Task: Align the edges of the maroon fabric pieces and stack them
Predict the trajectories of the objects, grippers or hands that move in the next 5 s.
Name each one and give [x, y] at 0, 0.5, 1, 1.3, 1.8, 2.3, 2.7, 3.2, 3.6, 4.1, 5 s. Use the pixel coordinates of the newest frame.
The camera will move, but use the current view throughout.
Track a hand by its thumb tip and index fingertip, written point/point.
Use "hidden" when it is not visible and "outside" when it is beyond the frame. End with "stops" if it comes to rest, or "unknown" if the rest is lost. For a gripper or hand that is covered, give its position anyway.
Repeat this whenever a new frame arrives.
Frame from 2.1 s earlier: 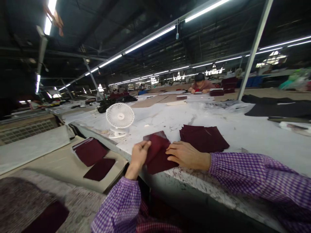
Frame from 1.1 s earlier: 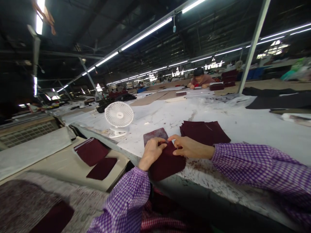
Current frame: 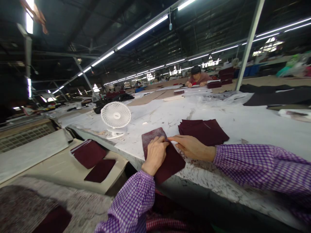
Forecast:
maroon fabric piece: [169, 162] [169, 163] [168, 163] [169, 163] [166, 163] [166, 163] [165, 162] [165, 162] [165, 161] [164, 161] [133, 149]
left hand: [166, 144]/[170, 145] [165, 144]/[169, 143] [165, 144]/[170, 144] [166, 145]/[170, 146] [157, 147]/[162, 148] [149, 152]/[153, 152] [145, 151]/[148, 148] [141, 152]/[143, 151] [152, 158]/[147, 151] [151, 156]/[147, 149] [113, 163]/[117, 161]
right hand: [177, 145]/[167, 139] [175, 148]/[168, 146] [175, 150]/[169, 147] [176, 146]/[168, 140] [174, 147]/[166, 143] [174, 146]/[163, 147] [165, 147]/[152, 150] [160, 148]/[148, 148] [159, 149]/[162, 149] [156, 150]/[161, 150] [149, 143]/[151, 144]

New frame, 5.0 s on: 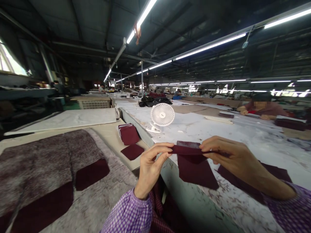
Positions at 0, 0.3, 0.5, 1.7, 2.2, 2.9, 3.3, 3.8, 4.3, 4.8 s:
maroon fabric piece: [188, 150] [185, 148] [184, 150] [185, 153] [187, 168] [220, 210] [221, 219] [207, 207] [221, 220] [218, 221]
left hand: [170, 152]/[172, 152] [165, 156]/[170, 158] [164, 158]/[169, 159] [151, 158]/[156, 159] [162, 155]/[162, 157] [192, 164]/[188, 170] [196, 169]/[192, 177] [190, 176]/[193, 185] [195, 178]/[190, 185] [193, 177]/[192, 187]
right hand: [205, 153]/[204, 154] [210, 153]/[205, 154] [212, 155]/[205, 156] [222, 156]/[219, 149] [215, 146]/[207, 142] [206, 165]/[199, 166] [208, 169]/[200, 172] [206, 173]/[202, 179] [214, 159]/[209, 165] [209, 176]/[202, 179]

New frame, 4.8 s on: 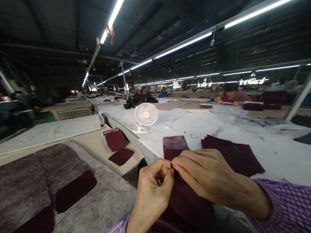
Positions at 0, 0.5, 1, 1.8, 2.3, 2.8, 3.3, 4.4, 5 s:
maroon fabric piece: [191, 202] [186, 197] [195, 201] [188, 196] [188, 200] [198, 201] [199, 200] [183, 195] [185, 194]
left hand: [172, 168]/[171, 178] [169, 170]/[173, 178] [177, 174]/[173, 182] [171, 170]/[175, 177] [171, 172]/[173, 180] [167, 162]/[168, 164] [172, 168]/[173, 163] [174, 170]/[172, 174] [173, 171]/[174, 176]
right hand: [182, 165]/[178, 169] [180, 165]/[181, 172] [190, 146]/[189, 152] [181, 166]/[180, 171] [180, 165]/[180, 172] [181, 159]/[172, 151] [179, 161]/[174, 163] [177, 167]/[180, 172] [176, 168]/[180, 174]

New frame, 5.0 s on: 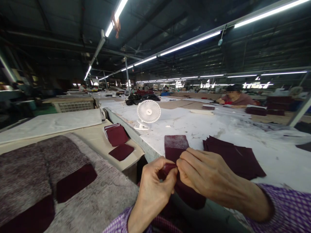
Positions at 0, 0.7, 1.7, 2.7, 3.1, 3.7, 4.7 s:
maroon fabric piece: [189, 193] [186, 196] [188, 192] [194, 194] [187, 191] [188, 175] [182, 180]
left hand: [177, 169]/[177, 174] [178, 172]/[175, 178] [177, 165]/[172, 175] [171, 167]/[171, 184] [177, 176]/[175, 196] [163, 173]/[173, 160] [175, 168]/[175, 176]
right hand: [180, 166]/[184, 172] [182, 168]/[180, 170] [183, 158]/[179, 159] [182, 157]/[180, 163] [183, 159]/[183, 168] [182, 163]/[177, 160] [181, 162]/[180, 169]

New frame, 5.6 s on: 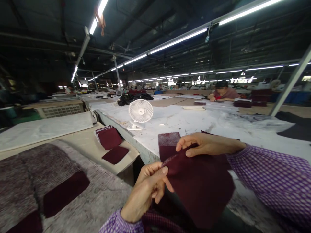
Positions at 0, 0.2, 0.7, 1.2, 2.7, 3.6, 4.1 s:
maroon fabric piece: [200, 183] [196, 175] [193, 170] [194, 171] [195, 171] [192, 172] [192, 172]
left hand: [167, 166]/[166, 176] [168, 162]/[167, 160] [171, 156]/[173, 158] [173, 156]/[175, 158] [169, 160]/[170, 159] [168, 160]/[171, 161] [165, 160]/[168, 163]
right hand: [187, 155]/[177, 153] [187, 157]/[180, 156] [186, 155]/[179, 154] [182, 155]/[178, 154] [184, 156]/[176, 158] [187, 157]/[172, 159] [188, 157]/[172, 160]

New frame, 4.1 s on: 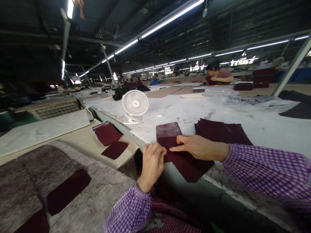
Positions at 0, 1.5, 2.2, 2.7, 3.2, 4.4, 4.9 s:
maroon fabric piece: [190, 162] [207, 143] [231, 129] stops
maroon fabric piece: [167, 142] [167, 142] [177, 144] [174, 144] [158, 133] [164, 135] [188, 101]
left hand: [163, 151]/[166, 154] [172, 162]/[167, 148] [168, 143]/[169, 143] [171, 140]/[171, 144] [144, 124]/[141, 124] [166, 151]/[170, 149] [166, 138]/[170, 143]
right hand: [187, 147]/[170, 150] [198, 127]/[195, 129] [182, 145]/[178, 141] [178, 150]/[180, 148] [180, 152]/[178, 148] [165, 129]/[169, 131] [192, 93]/[192, 101]

